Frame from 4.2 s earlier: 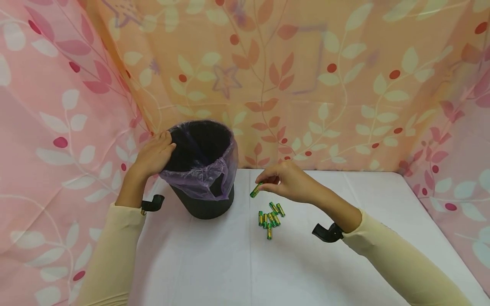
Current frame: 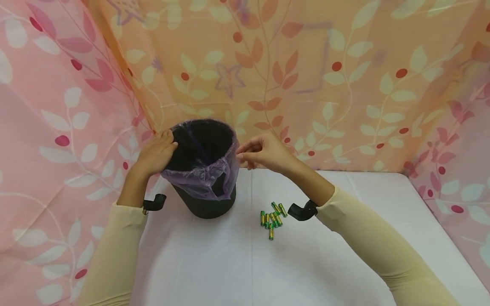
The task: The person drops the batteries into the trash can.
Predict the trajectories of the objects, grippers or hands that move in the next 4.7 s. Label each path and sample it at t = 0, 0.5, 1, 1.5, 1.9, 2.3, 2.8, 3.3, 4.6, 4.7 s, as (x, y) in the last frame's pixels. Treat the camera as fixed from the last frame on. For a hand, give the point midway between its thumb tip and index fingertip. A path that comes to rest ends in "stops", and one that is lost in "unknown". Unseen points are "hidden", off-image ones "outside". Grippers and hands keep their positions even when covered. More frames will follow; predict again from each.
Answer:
right hand: (237, 156) (258, 172) (271, 188) (279, 200) (281, 208) (281, 213) (283, 215) stops

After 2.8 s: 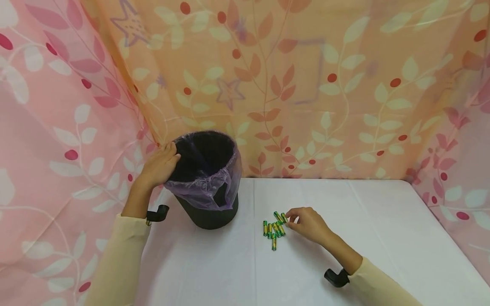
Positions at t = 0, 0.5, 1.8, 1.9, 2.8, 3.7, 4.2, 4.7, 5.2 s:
green and yellow battery: (285, 218) (285, 218) (283, 217) (283, 217) (283, 210) (273, 200) (265, 192) (254, 183) (244, 170)
right hand: (285, 223) (286, 224) (289, 223) (288, 222) (286, 210) (275, 199) (268, 190) (258, 179) (249, 165)

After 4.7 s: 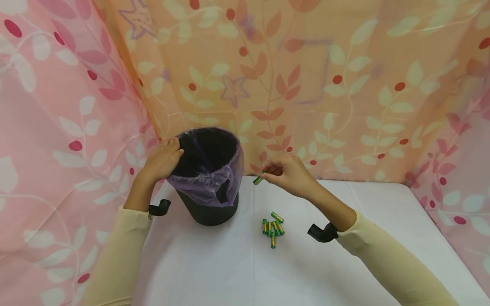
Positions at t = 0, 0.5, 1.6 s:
green and yellow battery: (259, 180) (249, 167) (231, 154)
right hand: (261, 177) (253, 162) (233, 148)

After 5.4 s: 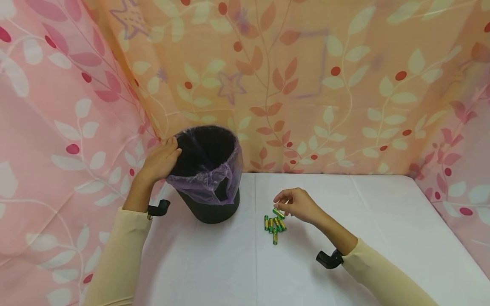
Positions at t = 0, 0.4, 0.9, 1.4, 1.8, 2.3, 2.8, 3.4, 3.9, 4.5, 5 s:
green and yellow battery: (279, 214) (279, 214) (279, 214) (279, 213) (278, 213) (279, 212) (281, 210) (278, 205) (273, 196) (260, 185) (252, 167)
right hand: (274, 207) (276, 210) (279, 212) (280, 214) (280, 214) (282, 214) (283, 212) (281, 209) (276, 200) (264, 189) (257, 171)

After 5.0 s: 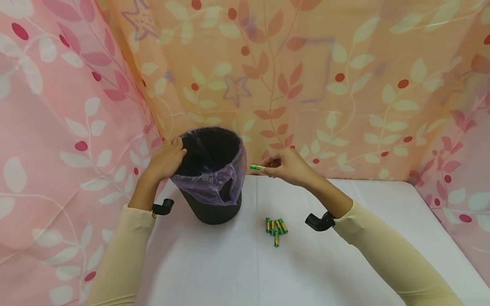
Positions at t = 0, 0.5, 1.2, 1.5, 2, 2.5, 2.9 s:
green and yellow battery: (257, 167) (243, 159) (233, 156) (230, 157) (227, 151) (222, 150) (220, 151)
right hand: (261, 172) (248, 163) (236, 159) (233, 159) (230, 153) (226, 150) (223, 148)

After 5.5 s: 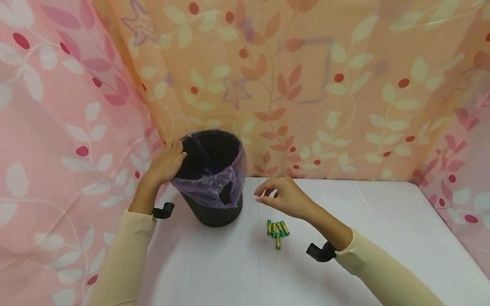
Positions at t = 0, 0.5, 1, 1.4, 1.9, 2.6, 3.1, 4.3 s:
right hand: (256, 200) (266, 214) (269, 224) (275, 228) (282, 229) (283, 230) (282, 231) (291, 231)

